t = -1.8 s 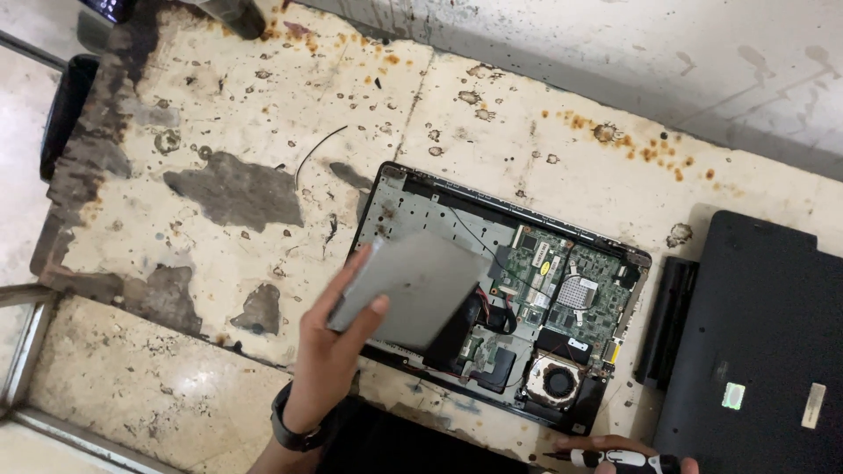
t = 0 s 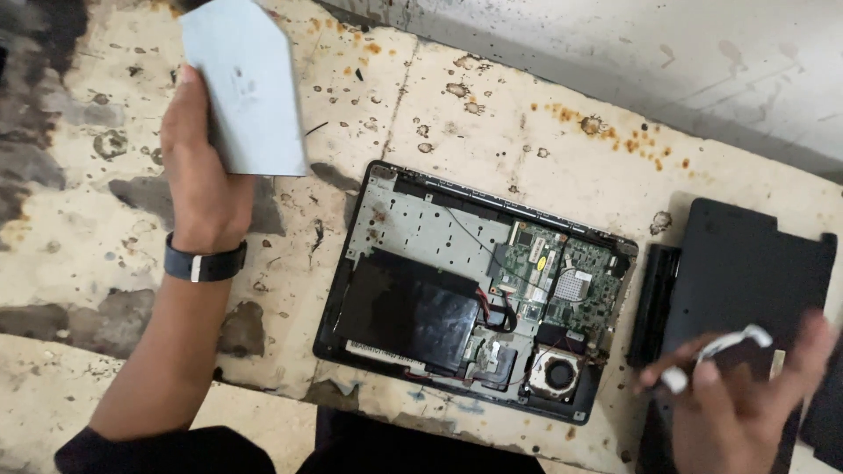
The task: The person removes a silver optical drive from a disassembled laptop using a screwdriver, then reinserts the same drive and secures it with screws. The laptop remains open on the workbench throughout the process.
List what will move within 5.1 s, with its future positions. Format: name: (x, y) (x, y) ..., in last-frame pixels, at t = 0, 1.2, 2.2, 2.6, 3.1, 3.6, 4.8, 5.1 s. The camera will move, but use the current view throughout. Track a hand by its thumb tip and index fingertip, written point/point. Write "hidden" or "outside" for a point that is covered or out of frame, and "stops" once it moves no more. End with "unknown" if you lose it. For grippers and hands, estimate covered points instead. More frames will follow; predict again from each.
silver optical drive: (245, 87) (263, 64) (289, 86) (288, 93) (449, 271) (575, 337) (573, 338) (553, 327)
black and white screwdriver: (711, 355) (642, 133) (562, 133) (598, 146) (718, 385) (679, 418) (676, 409) (687, 436)
left hand: (184, 83)/(228, 70) (267, 91)/(189, 41) (301, 111)/(223, 45) (294, 115)/(251, 61) (448, 322)/(440, 242) (595, 386)/(588, 313) (595, 385)/(592, 314) (580, 372)/(566, 296)
right hand: (698, 367)/(811, 326) (620, 142)/(698, 107) (544, 144)/(600, 100) (583, 152)/(656, 113) (705, 392)/(815, 363) (663, 426)/(768, 417) (663, 413)/(761, 413) (662, 424)/(787, 468)

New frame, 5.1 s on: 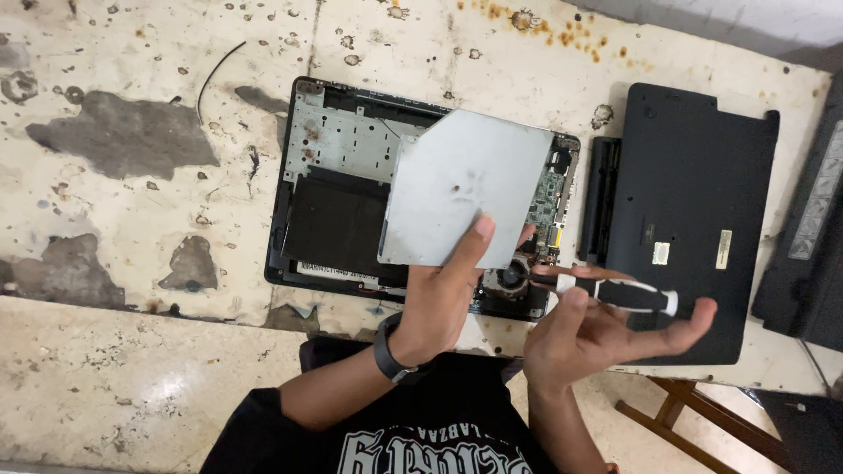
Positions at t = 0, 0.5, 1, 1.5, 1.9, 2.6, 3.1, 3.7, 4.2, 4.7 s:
silver optical drive: (466, 192) (465, 192) (465, 193) (465, 191) (445, 187) (449, 187) (452, 189) (447, 187) (401, 217) (384, 240)
black and white screwdriver: (614, 294) (609, 303) (601, 302) (598, 299) (609, 311) (611, 306) (607, 301) (598, 320) (625, 292) (627, 307)
left hand: (488, 226)/(482, 166) (486, 223)/(481, 166) (487, 225)/(484, 169) (482, 224)/(475, 164) (462, 215)/(453, 158) (465, 210)/(503, 185) (470, 214)/(515, 249) (462, 210)/(499, 180) (397, 246)/(391, 209) (389, 273)/(337, 231)
right hand: (589, 285)/(702, 305) (575, 291)/(693, 326) (570, 288)/(681, 327) (566, 288)/(675, 327) (579, 299)/(695, 323) (581, 298)/(695, 309) (582, 289)/(694, 304) (574, 306)/(682, 339) (598, 277)/(701, 288) (600, 292)/(698, 303)

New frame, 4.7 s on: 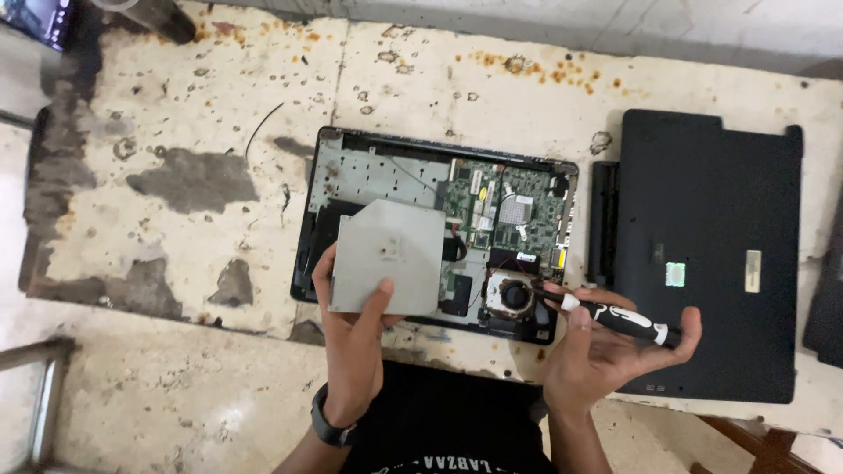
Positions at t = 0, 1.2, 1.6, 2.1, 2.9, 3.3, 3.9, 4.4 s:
black and white screwdriver: (611, 317) (569, 317) (572, 323) (595, 315) (588, 340) (580, 350) (579, 367) (599, 377)
left hand: (381, 283)/(341, 248) (467, 331)/(470, 306) (477, 323)/(482, 310) (484, 308)/(491, 297) (484, 320)/(488, 305) (486, 319)/(491, 307) (484, 322)/(489, 318) (486, 329)/(491, 320)
right hand: (584, 303)/(681, 312) (545, 313)/(657, 305) (545, 315)/(656, 308) (567, 318)/(693, 316) (590, 373)/(646, 360) (565, 345)/(648, 362) (538, 343)/(547, 335) (579, 369)/(555, 347)

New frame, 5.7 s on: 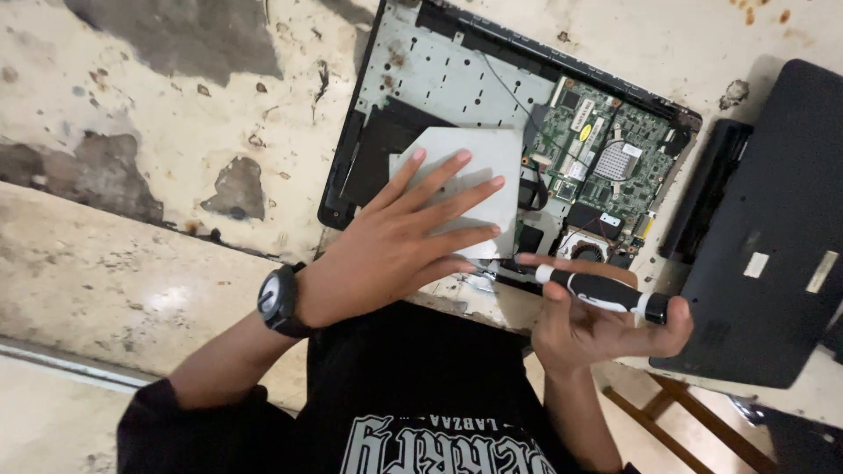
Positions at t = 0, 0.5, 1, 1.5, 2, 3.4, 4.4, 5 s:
black and white screwdriver: (590, 290) (574, 282) (557, 287) (541, 289) (533, 288) (545, 284) (533, 284) (544, 282)
right hand: (564, 275)/(674, 301) (556, 270)/(644, 303) (535, 272)/(609, 316) (533, 280)/(578, 316) (515, 302)/(578, 311) (523, 281)/(590, 310) (532, 287)/(577, 299) (527, 278)/(589, 299)

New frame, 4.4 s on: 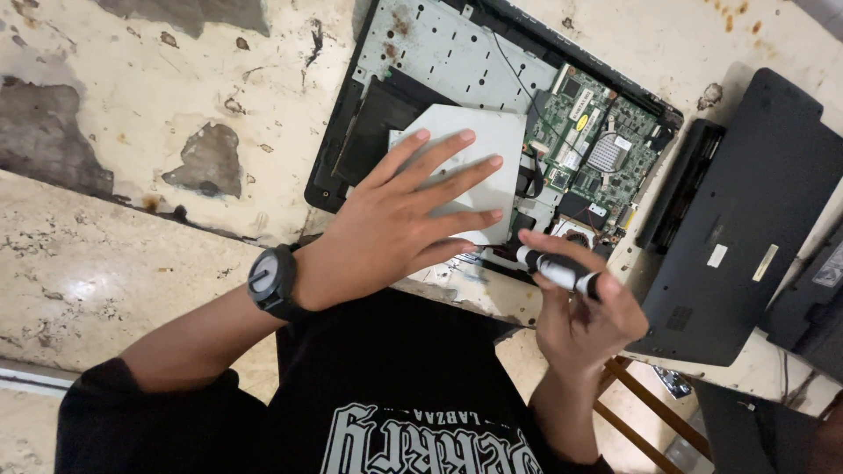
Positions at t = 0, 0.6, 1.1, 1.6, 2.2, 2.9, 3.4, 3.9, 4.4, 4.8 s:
silver optical drive: (460, 175) (461, 173) (460, 173) (460, 176) (474, 183) (485, 179) (500, 175) (512, 117) (565, 181) (652, 249)
black and white screwdriver: (556, 270) (567, 268) (567, 265) (568, 269) (647, 286) (746, 292) (747, 233) (673, 207) (749, 263) (767, 293)
small metal bracket: hidden hidden hidden hidden hidden hidden hidden hidden (663, 242) (685, 267)
left hand: (476, 249)/(500, 215) (476, 247)/(500, 215) (481, 251)/(507, 217) (478, 251)/(504, 219) (487, 261)/(522, 228) (470, 247)/(517, 167) (474, 258)/(523, 172) (476, 169)/(523, 90) (554, 217)/(569, 174) (608, 266)/(648, 236)
right hand: (545, 273)/(617, 284) (541, 264)/(628, 284) (553, 269)/(626, 277) (546, 274)/(628, 281) (595, 283)/(745, 295) (724, 298)/(708, 272) (681, 225)/(682, 204) (619, 229)/(626, 204) (676, 250)/(684, 243) (694, 282)/(703, 272)

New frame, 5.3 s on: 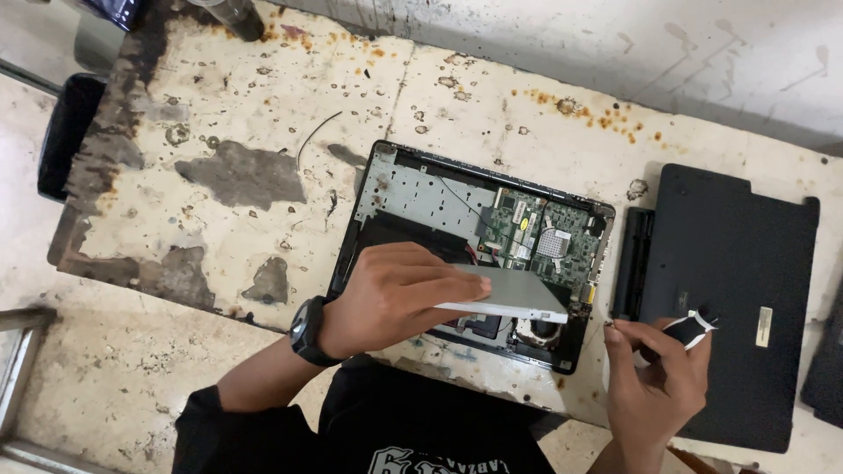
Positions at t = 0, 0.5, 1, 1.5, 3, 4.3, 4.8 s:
silver optical drive: (501, 294) (495, 272) (490, 265) (499, 225) (534, 291) (554, 327) (523, 346)
black and white screwdriver: (672, 340) (678, 338) (674, 331) (658, 334) (663, 341) (658, 304) (674, 350)
small metal bracket: (610, 321) (615, 322) (610, 321) (601, 321) (602, 322) hidden (584, 324)
left hand: (471, 301)/(484, 290) (457, 281)/(428, 250) (459, 261)/(486, 243) (460, 248)/(498, 240) (487, 303)/(503, 278) (508, 389)/(552, 313) (518, 358)/(555, 328)
right hand: (616, 338)/(627, 327) (621, 330)/(631, 326) (615, 332)/(627, 325) (606, 333)/(616, 324) (608, 337)/(619, 332) (599, 328)/(603, 322) (591, 330)/(603, 334)

